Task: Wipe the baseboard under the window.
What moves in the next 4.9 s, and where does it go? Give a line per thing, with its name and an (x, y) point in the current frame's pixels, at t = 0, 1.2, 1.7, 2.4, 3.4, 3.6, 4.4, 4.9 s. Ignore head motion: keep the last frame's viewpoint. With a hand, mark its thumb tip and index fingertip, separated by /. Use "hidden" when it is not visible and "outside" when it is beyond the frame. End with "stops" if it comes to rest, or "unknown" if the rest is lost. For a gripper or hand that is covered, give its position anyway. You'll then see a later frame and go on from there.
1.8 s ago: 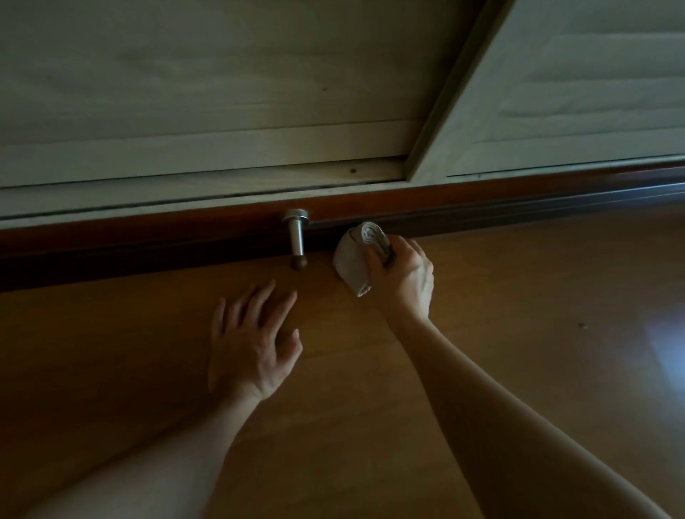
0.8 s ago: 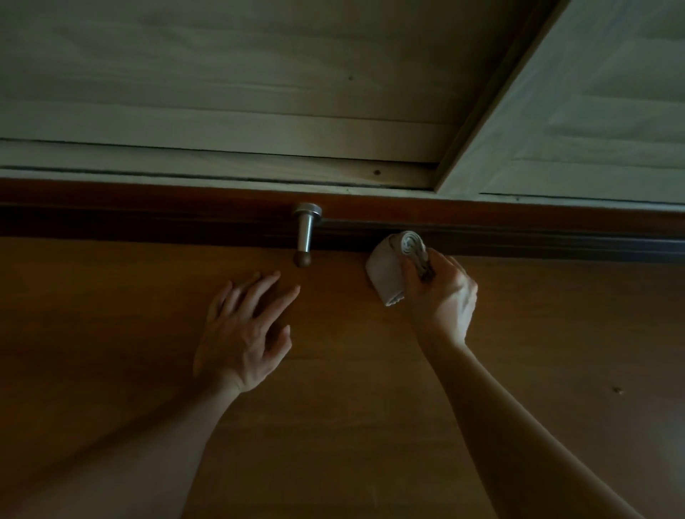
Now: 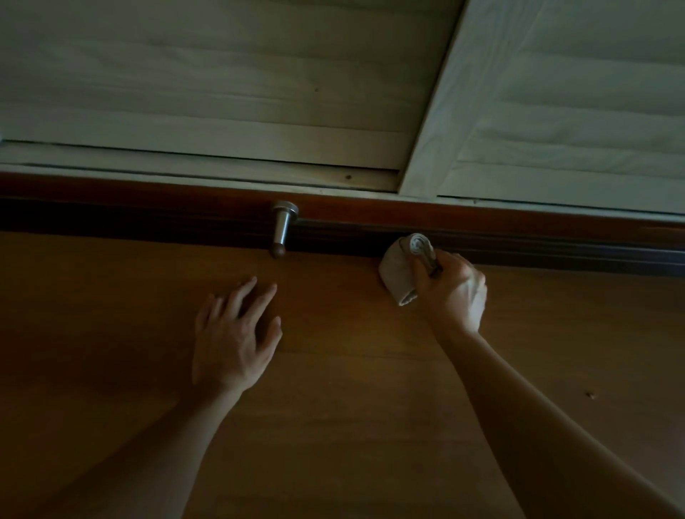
folded grey cloth: (406, 266) (320, 261) (404, 267) (418, 268) (445, 268) (443, 269) (483, 271) (506, 274)
left hand: (278, 319)/(270, 291) (276, 318)/(268, 291) (313, 317)/(289, 284) (381, 351)/(353, 293) (383, 351)/(357, 293) (383, 347)/(360, 293) (415, 332)/(393, 289) (415, 332)/(397, 290)
right hand: (418, 258)/(425, 274) (328, 252)/(340, 259) (415, 258)/(423, 268) (429, 258)/(437, 269) (458, 261)/(467, 267) (455, 261)/(462, 266) (497, 266)/(505, 273) (522, 265)/(525, 277)

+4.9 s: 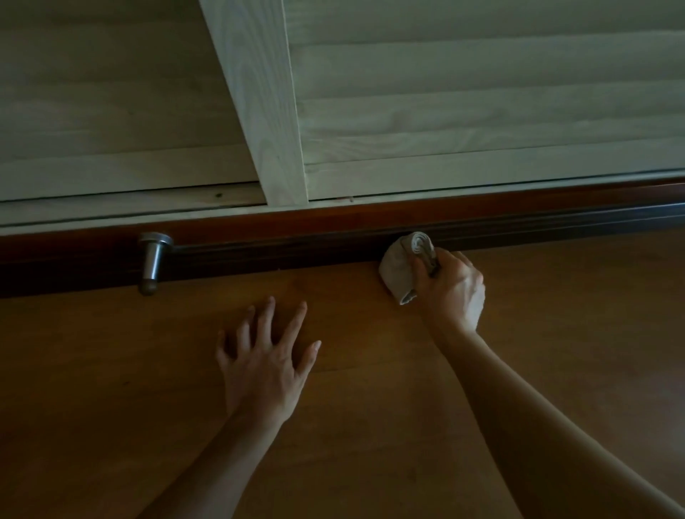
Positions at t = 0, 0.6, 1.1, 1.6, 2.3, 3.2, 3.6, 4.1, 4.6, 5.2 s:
folded grey cloth: (406, 265) (474, 257) (475, 256) (354, 269) (369, 266) (446, 260) (459, 259) (454, 258) (483, 255) (542, 249)
left hand: (317, 344)/(299, 302) (317, 343)/(300, 301) (319, 343)/(302, 301) (316, 341)/(297, 300) (354, 328)/(325, 293) (422, 324)/(402, 295) stops
right hand: (417, 255)/(426, 266) (489, 249)/(496, 254) (491, 249)/(499, 253) (362, 261)/(374, 261) (378, 258)/(389, 260) (457, 251)/(463, 251) (471, 247)/(474, 249) (465, 249)/(471, 247) (498, 246)/(502, 249) (562, 241)/(564, 243)

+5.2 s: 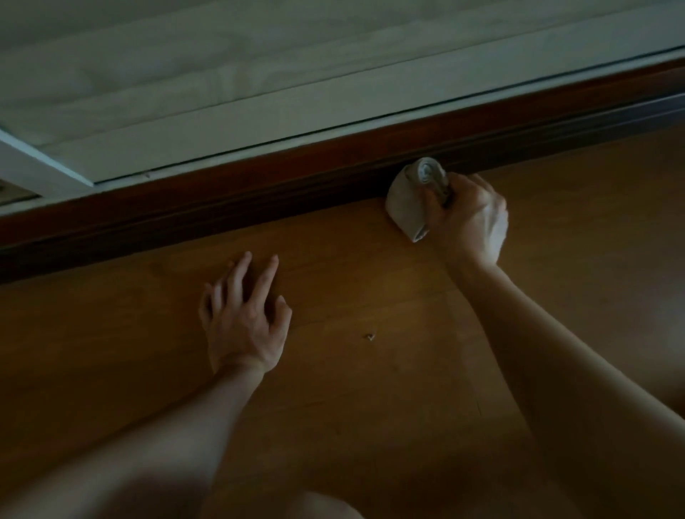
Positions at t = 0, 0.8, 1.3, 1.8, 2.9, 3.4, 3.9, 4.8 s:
folded grey cloth: (413, 197) (414, 197) (378, 206) (385, 202) (436, 193) (464, 187) (449, 189) (490, 178)
left hand: (280, 297)/(270, 261) (326, 283)/(314, 248) (326, 286)/(314, 256) (329, 286)/(317, 257) (434, 297)/(406, 260) (457, 283)/(422, 243) (458, 281)/(428, 241) (477, 257)/(445, 224)
right hand: (430, 187)/(440, 187) (424, 186)/(435, 187) (387, 193)/(400, 193) (395, 193)/(408, 189) (446, 181)/(456, 188) (478, 174)/(485, 178) (459, 176)/(470, 178) (504, 167)/(508, 169)

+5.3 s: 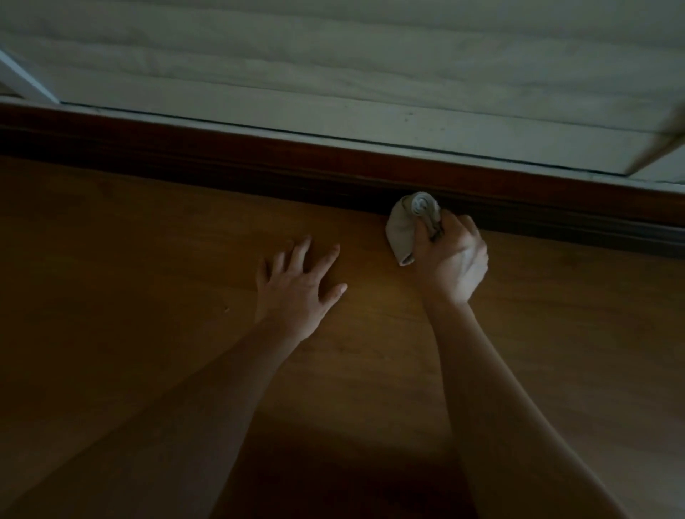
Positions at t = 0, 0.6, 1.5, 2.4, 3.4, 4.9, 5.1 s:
folded grey cloth: (410, 226) (390, 224) (314, 212) (431, 231) (461, 237) (529, 246) (508, 242)
left hand: (345, 283)/(334, 242) (319, 283)/(313, 251) (315, 283)/(309, 254) (376, 284)/(367, 257) (391, 279)/(382, 248) (400, 279)/(392, 243) (398, 284)/(392, 243)
right hand: (423, 221)/(436, 226) (402, 218)/(413, 225) (321, 202)/(338, 203) (447, 225)/(454, 231) (479, 229)/(486, 241) (555, 239)/(555, 252) (533, 235)/(535, 245)

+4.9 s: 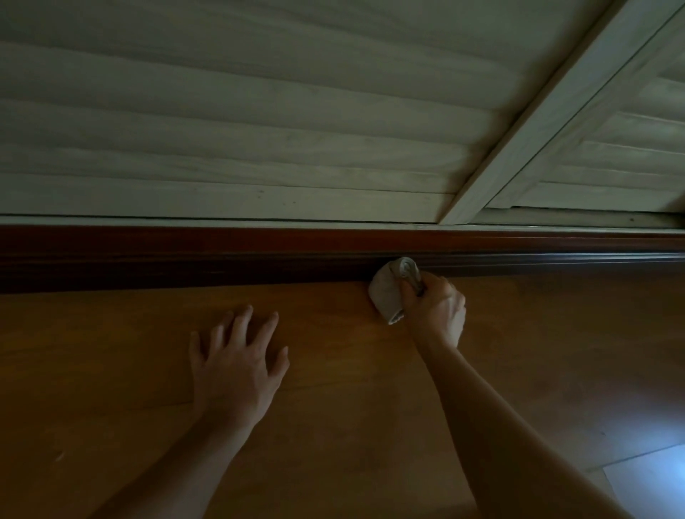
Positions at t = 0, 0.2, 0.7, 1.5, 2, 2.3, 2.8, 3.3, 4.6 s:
folded grey cloth: (392, 288) (375, 288) (283, 291) (401, 287) (420, 286) (416, 287) (428, 286) (424, 286) (470, 283)
left hand: (288, 346)/(274, 311) (287, 352)/(274, 312) (278, 369)/(266, 328) (385, 361)/(370, 328) (392, 355)/(372, 323) stops
right hand: (407, 279)/(411, 289) (391, 279)/(396, 286) (292, 281)/(303, 286) (413, 278)/(419, 284) (430, 279)/(435, 277) (428, 279)/(433, 277) (439, 279)/(444, 276) (436, 277)/(440, 276) (483, 277)/(487, 280)

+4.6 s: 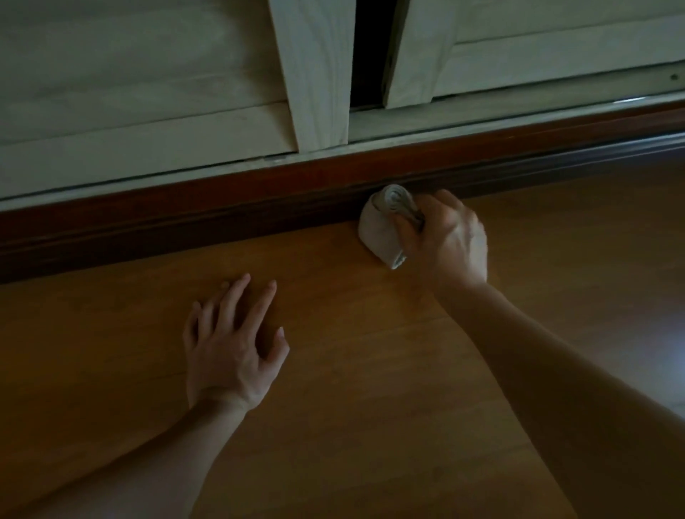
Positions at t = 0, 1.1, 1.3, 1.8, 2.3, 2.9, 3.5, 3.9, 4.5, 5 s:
folded grey cloth: (385, 224) (425, 218) (389, 223) (301, 241) (419, 219) (438, 214) (445, 213) (460, 208) (516, 199) (523, 197)
left hand: (281, 329)/(267, 289) (280, 329)/(267, 288) (280, 330)/(267, 290) (277, 331)/(266, 293) (303, 326)/(289, 287) (411, 316)/(402, 277) stops
right hand: (400, 215)/(412, 216) (443, 208)/(452, 217) (401, 212)/(412, 214) (311, 226)/(327, 225) (431, 208)/(445, 210) (453, 202)/(463, 201) (461, 202)/(466, 198) (477, 197)/(484, 194) (538, 190)/(542, 192) (546, 187)/(550, 187)

